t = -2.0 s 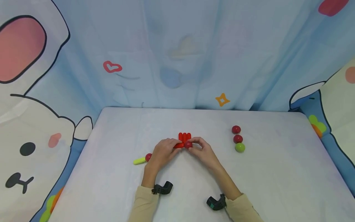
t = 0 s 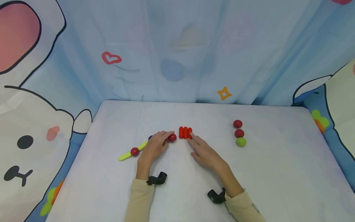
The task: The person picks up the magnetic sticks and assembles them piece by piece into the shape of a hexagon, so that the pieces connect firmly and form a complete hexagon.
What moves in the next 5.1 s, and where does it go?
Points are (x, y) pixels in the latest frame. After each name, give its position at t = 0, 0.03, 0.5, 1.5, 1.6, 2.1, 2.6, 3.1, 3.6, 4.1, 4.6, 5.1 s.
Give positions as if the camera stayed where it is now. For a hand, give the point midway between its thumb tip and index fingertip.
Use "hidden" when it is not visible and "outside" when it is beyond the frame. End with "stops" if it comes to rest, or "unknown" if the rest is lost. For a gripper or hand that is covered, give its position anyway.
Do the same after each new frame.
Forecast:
magnetic stick-and-ball chain with yellow sticks: (135, 152) (134, 151) (132, 152) (133, 152) (133, 152) (137, 152) (139, 152) (139, 152) (131, 154) (123, 157) (123, 161) (123, 162)
red magnetic stick: (190, 132) (190, 132) (191, 134) (198, 139) (198, 139) (198, 141) (191, 138) (188, 140) (178, 135) (168, 132) (165, 134) (165, 134)
left hand: (181, 136) (181, 136) (182, 137) (183, 135) (183, 135) (187, 137) (189, 139) (189, 139) (182, 135) (175, 131) (172, 132) (175, 133)
right hand: (199, 145) (199, 145) (201, 145) (207, 142) (207, 142) (208, 141) (203, 137) (200, 138) (200, 137) (206, 135) (214, 133) (242, 133)

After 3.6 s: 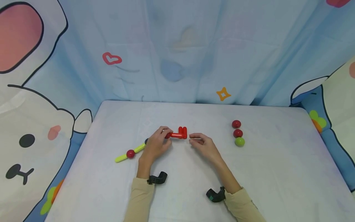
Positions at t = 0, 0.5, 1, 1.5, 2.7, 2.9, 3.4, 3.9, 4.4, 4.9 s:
magnetic stick-and-ball chain with yellow sticks: (130, 154) (123, 157) (123, 161) (123, 161) (125, 159) (128, 158) (132, 156) (133, 156) (135, 159) (135, 159)
red magnetic stick: (177, 135) (167, 132) (164, 134) (165, 134) (168, 134) (173, 136) (179, 138) (180, 139) (182, 140) (182, 141)
green magnetic ball: (240, 142) (240, 142) (240, 142) hidden (215, 132) (204, 133) (195, 138) (192, 140) stops
left hand: (181, 135) (174, 130) (172, 131) (175, 133) (178, 133) (182, 135) (187, 137) (188, 137) (190, 139) (191, 140)
right hand: (199, 137) (205, 135) (213, 133) (240, 133) (222, 131) (211, 132) (203, 136) (200, 138) stops

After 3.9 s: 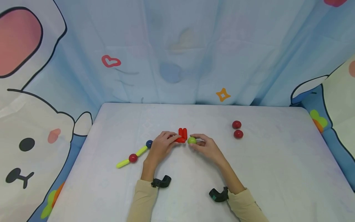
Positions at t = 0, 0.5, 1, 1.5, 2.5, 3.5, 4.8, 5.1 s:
magnetic stick-and-ball chain with yellow sticks: (133, 158) (135, 161) (135, 161) (134, 163) (124, 168) (121, 171) stops
red magnetic stick: (180, 140) (182, 141) (183, 143) (181, 143) (169, 136) hidden hidden hidden
green magnetic ball: (192, 141) (191, 142) (192, 143) (190, 145) (175, 136) (172, 136) stops
left hand: (189, 139) (190, 140) (191, 142) (191, 142) (181, 135) stops

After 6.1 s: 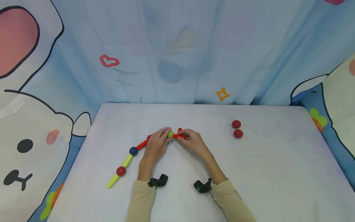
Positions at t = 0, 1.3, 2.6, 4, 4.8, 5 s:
magnetic stick-and-ball chain with yellow sticks: (121, 171) (116, 175) stops
green magnetic ball: (170, 134) (164, 134) (163, 132) (166, 133) stops
red magnetic stick: (179, 136) (172, 133) (172, 136) (176, 136) stops
red magnetic ball: (238, 133) (236, 134) (227, 128) (187, 138) stops
right hand: (188, 136) (242, 125) (235, 125) (195, 137) stops

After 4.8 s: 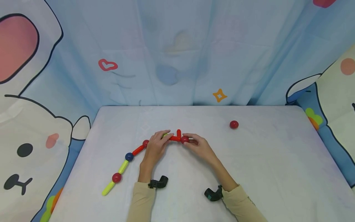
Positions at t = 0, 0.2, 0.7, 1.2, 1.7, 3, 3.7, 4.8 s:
red magnetic ball: (146, 144) (146, 144) (143, 144) (138, 143) (135, 143) (141, 140) (143, 140) (145, 140)
red magnetic stick: hidden hidden (149, 142) (146, 140) (142, 139) (150, 136) (152, 136) (154, 136)
green magnetic ball: (165, 135) (165, 135) (160, 134) (156, 134) (151, 133) (159, 133) (161, 133) (163, 133)
red magnetic stick: (175, 139) (175, 139) (174, 140) (169, 136) (166, 135) hidden hidden hidden
red magnetic ball: (185, 139) (185, 139) (181, 141) (175, 137) (171, 136) (179, 133) (181, 135) (183, 135)
red magnetic stick: (179, 134) (179, 134) (179, 134) (179, 134) (184, 133) (200, 133) (197, 135) (192, 137)
left hand: (182, 137) (182, 137) (184, 138) (178, 134) (177, 134) (189, 132) (192, 134) (194, 133)
right hand: (193, 138) (193, 138) (191, 140) (191, 138) (192, 140) (209, 130) (205, 133) (200, 136)

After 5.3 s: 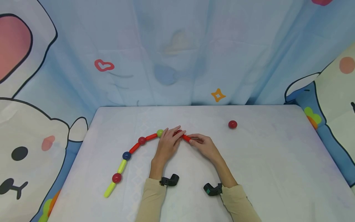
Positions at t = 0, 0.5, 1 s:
magnetic stick-and-ball chain with yellow sticks: (116, 178) (116, 180) (112, 188)
red magnetic ball: (141, 141) (139, 141) (129, 145)
red magnetic stick: (151, 137) (149, 137) (137, 139)
green magnetic ball: (160, 133) (158, 133) (146, 133)
red magnetic ball: (179, 133) (177, 132) (164, 129)
red magnetic stick: (187, 139) (186, 138) (174, 132)
left hand: (193, 134) (191, 134) (180, 130)
right hand: (198, 138) (200, 137) (224, 125)

